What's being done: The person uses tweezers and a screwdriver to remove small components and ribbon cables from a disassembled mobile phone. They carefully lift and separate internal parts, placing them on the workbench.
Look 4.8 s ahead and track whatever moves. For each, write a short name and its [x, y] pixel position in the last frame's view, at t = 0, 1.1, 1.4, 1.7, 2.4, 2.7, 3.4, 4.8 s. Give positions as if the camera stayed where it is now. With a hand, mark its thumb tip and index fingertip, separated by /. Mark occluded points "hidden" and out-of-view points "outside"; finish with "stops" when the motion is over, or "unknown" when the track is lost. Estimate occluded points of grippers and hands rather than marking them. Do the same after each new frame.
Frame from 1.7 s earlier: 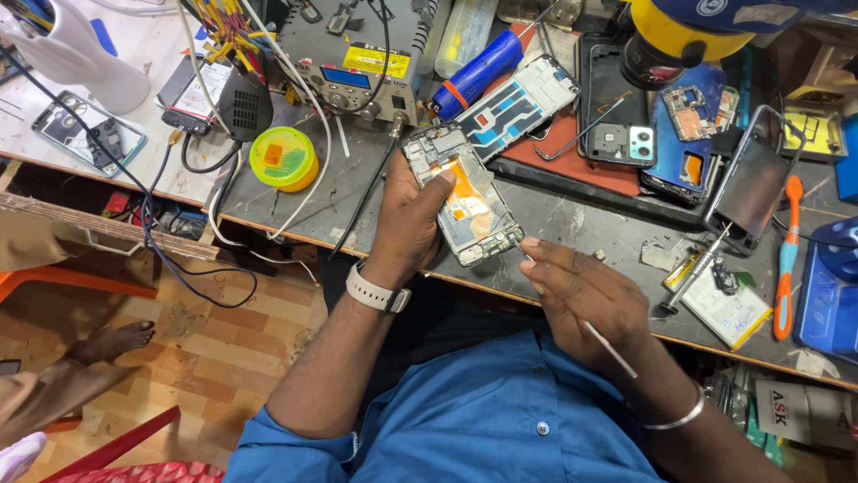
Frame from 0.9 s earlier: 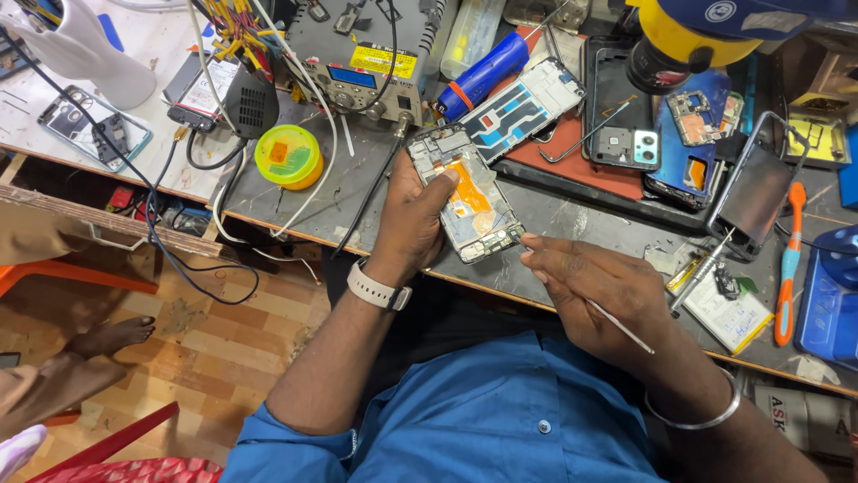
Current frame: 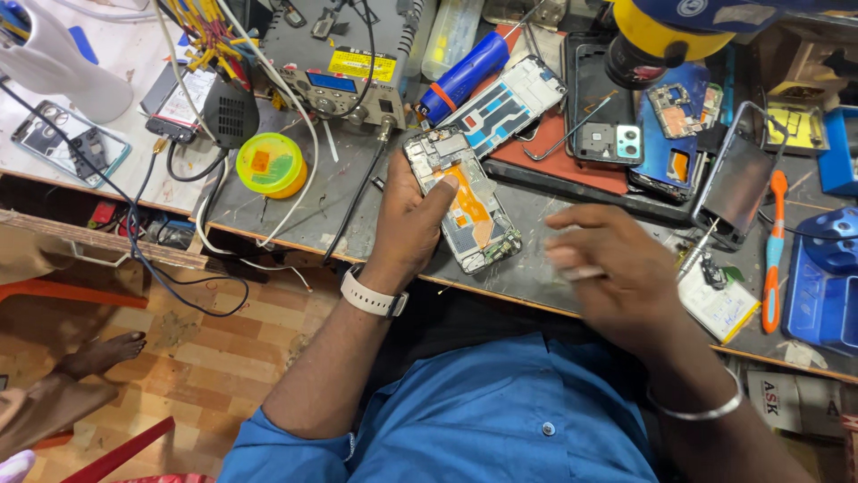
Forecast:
disassembled phone frame: [461, 200] [479, 220] [480, 219] [482, 219] [481, 222] [484, 222] [490, 228] [446, 194]
metal tweezers: [582, 272] [514, 280] [515, 277] [519, 270] [513, 288] [510, 287] [511, 278] [621, 215]
orange ribbon cable with small circuit board: [472, 208] [486, 224] [487, 223] [487, 223] [488, 224] [490, 226] [494, 225] [456, 204]
left hand: [451, 183]/[437, 141] [470, 198]/[457, 151] [470, 200]/[457, 157] [473, 200]/[460, 150] [474, 200]/[460, 152] [479, 202]/[466, 157] [484, 211]/[471, 161] [442, 177]/[429, 134]
right hand: [558, 249]/[558, 248] [513, 282]/[500, 259] [517, 282]/[502, 258] [515, 280]/[502, 256] [515, 299]/[496, 264] [521, 287]/[500, 271] [521, 286]/[506, 269] [576, 332]/[587, 316]

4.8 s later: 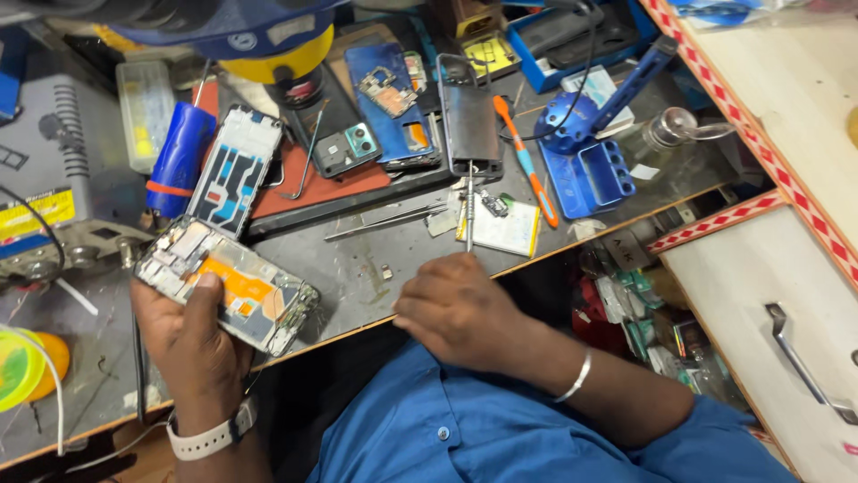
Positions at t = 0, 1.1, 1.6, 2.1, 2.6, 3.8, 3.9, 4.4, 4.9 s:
disassembled phone frame: [228, 284] [256, 267] [261, 259] [259, 264] [253, 265] [251, 265] stops
silver precision screwdriver: [471, 215] [471, 215] [416, 310] [368, 327] [361, 325] [343, 339] [344, 338] [336, 329] [333, 324]
orange ribbon cable with small circuit board: [244, 287] [269, 268] [275, 260] [272, 264] [267, 266] [266, 265] [266, 265] [260, 265] [258, 262]
left hand: [210, 275]/[175, 245] [231, 257]/[193, 228] [235, 248]/[189, 223] [237, 252]/[191, 226] [232, 258]/[187, 232] [226, 256]/[188, 231] [227, 257]/[188, 232] [223, 259]/[180, 239] [221, 258]/[178, 238]
right hand: [403, 328]/[401, 312] [504, 202]/[472, 192] [389, 314]/[383, 302] [339, 336]/[327, 326] [338, 334]/[321, 326] [326, 340]/[311, 341] [326, 342]/[312, 342] [327, 325]/[302, 335] [318, 323]/[293, 325]

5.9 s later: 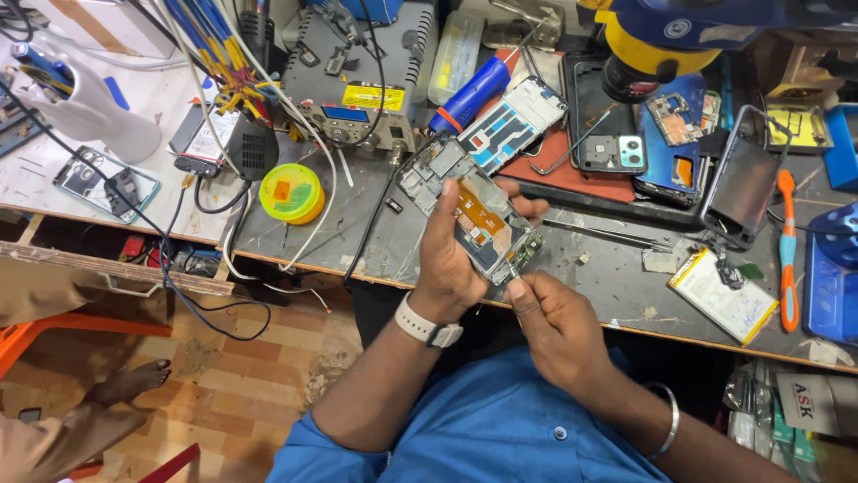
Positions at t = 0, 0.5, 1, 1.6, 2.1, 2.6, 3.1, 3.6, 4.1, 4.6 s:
disassembled phone frame: [471, 211] [472, 233] [469, 234] [466, 227] [471, 235] [484, 244] [461, 221] [471, 222] stops
silver precision screwdriver: [520, 284] [523, 301] [522, 303] [519, 293] [526, 306] [521, 320] [607, 287] [650, 253] [534, 261] [516, 270]
orange ribbon cable with small circuit board: [485, 220] [489, 245] [485, 246] [483, 236] [487, 245] [492, 242] [473, 226] [484, 228] [490, 230] [489, 234]
left hand: [445, 181]/[510, 184] [440, 209]/[511, 214] [434, 215]/[509, 217] [436, 206]/[506, 210] [428, 218]/[510, 223] [444, 208]/[508, 211] [423, 190]/[493, 197] [438, 186]/[510, 203] [451, 190]/[512, 204] [451, 189]/[509, 207]
right hand: [514, 286]/[507, 310] [515, 305]/[517, 324] [514, 308]/[520, 331] [514, 301]/[513, 323] [515, 311]/[521, 330] [505, 327]/[518, 332] [574, 284]/[582, 287] [612, 252]/[624, 241] [505, 281]/[516, 247] [506, 277]/[508, 257]

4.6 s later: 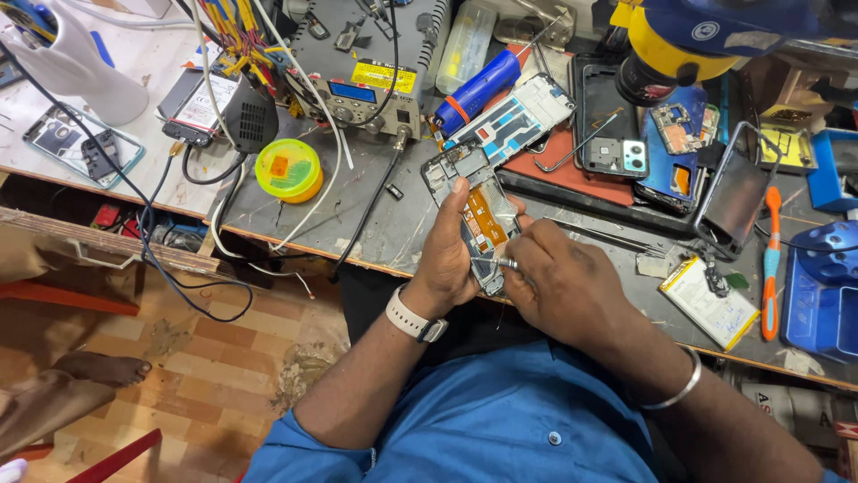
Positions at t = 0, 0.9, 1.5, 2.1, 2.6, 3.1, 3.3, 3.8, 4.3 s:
disassembled phone frame: [476, 219] [483, 223] [473, 219] [481, 222] [484, 229] [487, 232] stops
silver precision screwdriver: [515, 266] [564, 248] [552, 289] [540, 290] [534, 288] [545, 291] [553, 296] [589, 289] [557, 271]
orange ribbon cable with small circuit board: [491, 228] [499, 232] [490, 229] [495, 232] [498, 240] [500, 242] [502, 244] [500, 240] [507, 244]
left hand: [456, 180]/[513, 202] [455, 185]/[520, 206] [442, 191]/[509, 202] [449, 193]/[518, 207] [451, 198]/[523, 217] [456, 205]/[526, 221] [455, 207]/[526, 224] [451, 197]/[526, 219] [464, 203]/[532, 222]
right hand: [505, 272]/[508, 252] [544, 242]/[551, 244] [546, 304]/[550, 273] [526, 295]/[535, 278] [523, 291]/[534, 292] [514, 295]/[549, 293] [521, 288]/[547, 296] [537, 303]/[580, 278] [536, 264]/[546, 259]

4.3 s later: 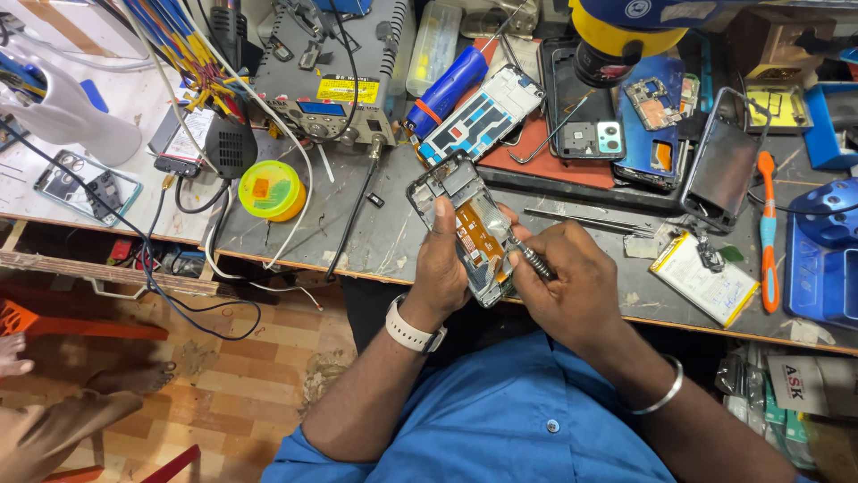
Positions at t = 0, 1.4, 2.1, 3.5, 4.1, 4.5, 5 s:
disassembled phone frame: [465, 228] [472, 224] [478, 223] [489, 228] [483, 223] [461, 213] [452, 213]
silver precision screwdriver: [535, 260] [511, 278] [529, 253] [536, 268] [555, 263] [714, 212] [596, 234]
orange ribbon cable with small circuit board: [483, 239] [481, 233] [480, 233] [489, 240] [496, 231] [635, 174] [547, 208]
left hand: [434, 202]/[507, 213] [443, 191]/[511, 211] [449, 190]/[511, 203] [465, 211]/[515, 222] [436, 195]/[516, 205] [405, 177]/[502, 206] [383, 182]/[477, 184]
right hand: [514, 256]/[524, 250] [516, 291]/[501, 269] [513, 270]/[503, 251] [531, 275]/[525, 257] [551, 266]/[546, 249] [630, 248]/[642, 238] [585, 236]/[583, 222]

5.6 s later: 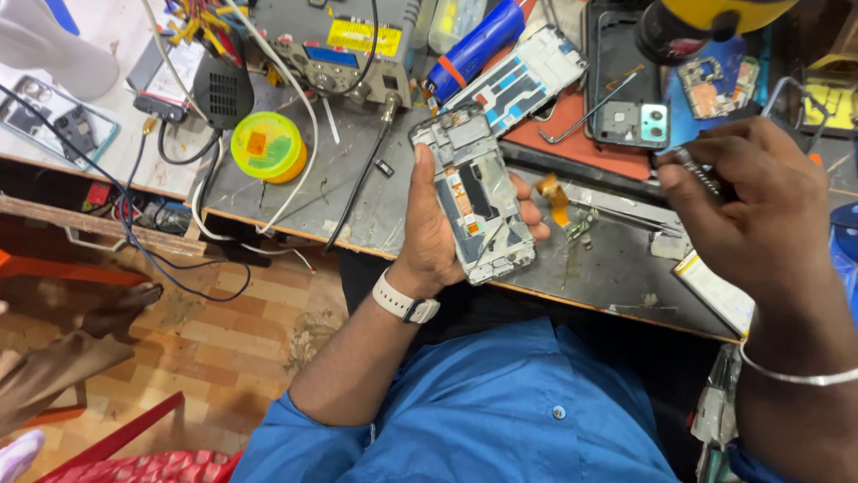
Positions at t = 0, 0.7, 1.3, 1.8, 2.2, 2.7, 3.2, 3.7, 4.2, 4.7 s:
disassembled phone frame: [473, 196] [486, 201] [500, 222] [508, 233] [507, 230] [502, 218] [495, 221] [489, 223] [491, 227] [488, 220]
silver precision screwdriver: [697, 172] [583, 184] [650, 262] [554, 224] [549, 223] [515, 245] [508, 244] [513, 243] [528, 238] [504, 239]
left hand: [410, 147]/[510, 175] [423, 147]/[535, 190] [454, 157]/[550, 193] [469, 183]/[539, 193] [478, 184]/[538, 200] [469, 211]/[512, 159] [464, 213]/[491, 153] [460, 212]/[482, 145] [465, 215]/[489, 156] [469, 212]/[521, 221]
right hand: [659, 178]/[680, 157] [571, 191]/[572, 159] [679, 297]/[605, 236] [533, 218]/[540, 186] [526, 212]/[533, 177] [499, 230]/[505, 187] [494, 229]/[502, 189] [495, 230]/[502, 191] [504, 229]/[506, 189] [490, 228]/[490, 193]

